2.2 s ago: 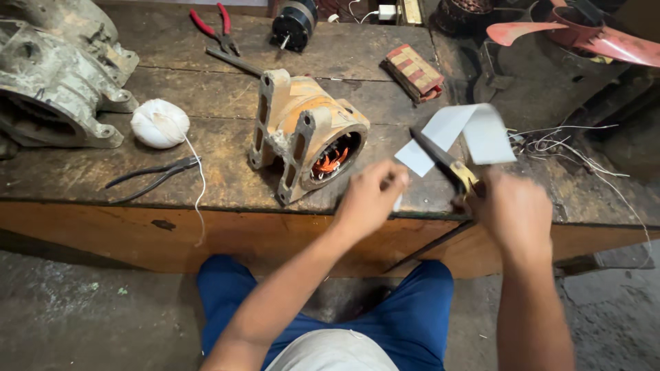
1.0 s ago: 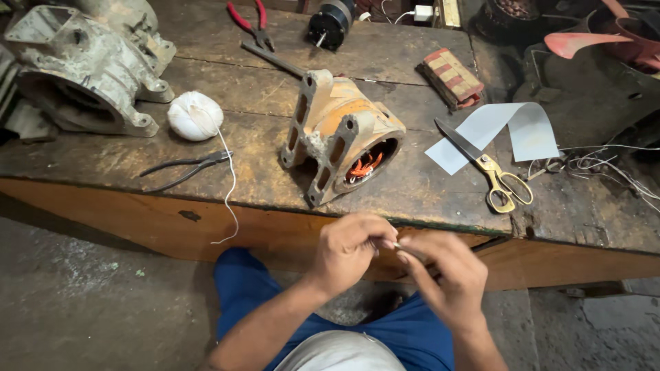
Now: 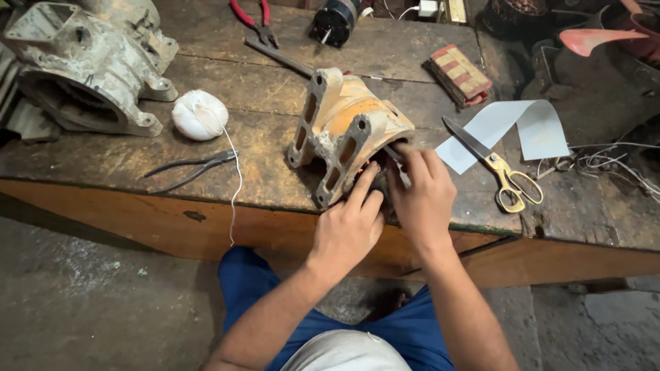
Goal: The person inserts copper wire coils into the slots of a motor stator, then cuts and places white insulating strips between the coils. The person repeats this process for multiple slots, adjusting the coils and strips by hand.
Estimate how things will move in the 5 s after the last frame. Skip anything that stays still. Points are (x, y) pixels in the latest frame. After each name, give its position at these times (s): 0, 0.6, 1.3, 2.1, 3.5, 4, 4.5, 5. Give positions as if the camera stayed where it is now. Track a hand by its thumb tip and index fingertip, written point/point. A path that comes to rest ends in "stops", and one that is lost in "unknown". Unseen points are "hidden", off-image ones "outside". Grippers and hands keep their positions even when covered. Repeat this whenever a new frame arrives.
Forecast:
left hand: (378, 212)/(375, 201) (372, 218)/(374, 202) (380, 215)/(372, 205) (370, 157)/(345, 111) (363, 180)/(341, 168) (348, 185)/(353, 165) (314, 151)/(307, 104) (364, 134)/(332, 84)
right hand: (394, 165)/(397, 152) (393, 162)/(395, 149) (381, 158)/(394, 150) (391, 156)/(394, 154) (365, 180)/(380, 168) (371, 177)/(376, 167) (392, 214)/(392, 200) (486, 226)/(449, 170)

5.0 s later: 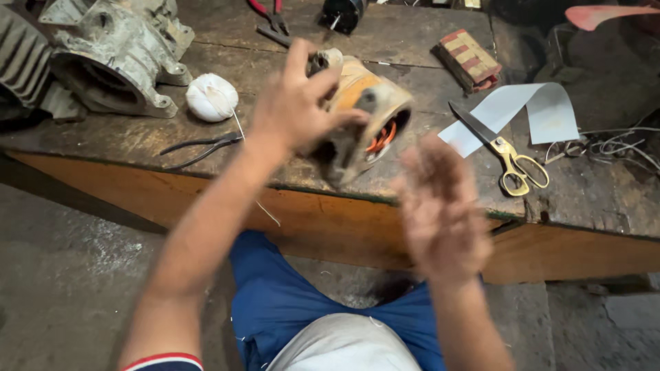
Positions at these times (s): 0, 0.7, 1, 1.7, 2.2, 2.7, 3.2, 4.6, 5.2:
orange motor stator housing: (359, 113) (370, 125) (365, 116) stops
red-tipped mallet with metal handle: (278, 37) (278, 37) (278, 37) (278, 37) (278, 37) (278, 37) (278, 37) (214, 58) (439, 279)
ball of white string: (211, 98) (211, 98) (211, 98) (211, 98) (211, 98) (211, 98) (211, 98) (211, 98) (253, 143)
left hand: (366, 120)/(337, 72) (335, 131)/(341, 111) (348, 168)/(356, 141) (345, 180)/(353, 162) (339, 183)/(350, 162) (355, 171)/(343, 162) (356, 167)/(339, 162) (253, 17)/outside (314, 154)/(292, 123)
right hand: (476, 207)/(444, 153) (407, 135)/(431, 92) (430, 137)/(445, 113) (380, 178)/(373, 158) (378, 183)/(373, 164) (370, 179)/(369, 168) (376, 183)/(376, 174) (448, 164)/(442, 158) (416, 269)/(424, 253)

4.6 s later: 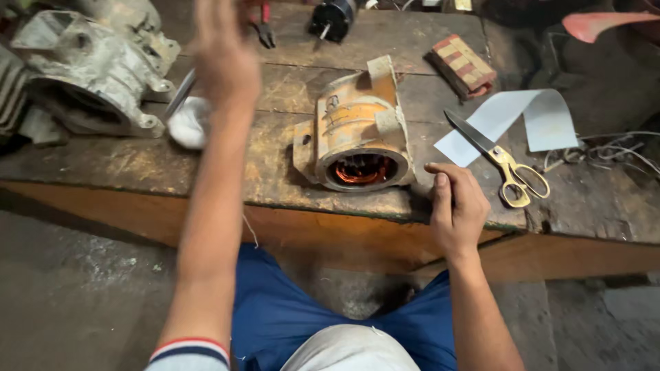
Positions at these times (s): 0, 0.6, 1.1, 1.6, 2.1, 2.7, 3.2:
red-tipped mallet with metal handle: (192, 76) (438, 287) (418, 265) (423, 253) (414, 236) (412, 228) (431, 212)
ball of white string: (190, 123) (237, 163) (205, 121) (196, 135) stops
left hand: (233, 28)/outside (303, 169)/(278, 139) (241, 125)/(199, 89) (355, 175)/(332, 103) (352, 186)/(328, 116) (353, 187)/(327, 122) (353, 187)/(329, 124)
right hand: (442, 173)/(435, 167) (413, 279)/(421, 262) (417, 274)/(431, 243) (417, 259)/(427, 230) (402, 238)/(391, 213) (405, 229)/(376, 207) (415, 222)/(388, 199)

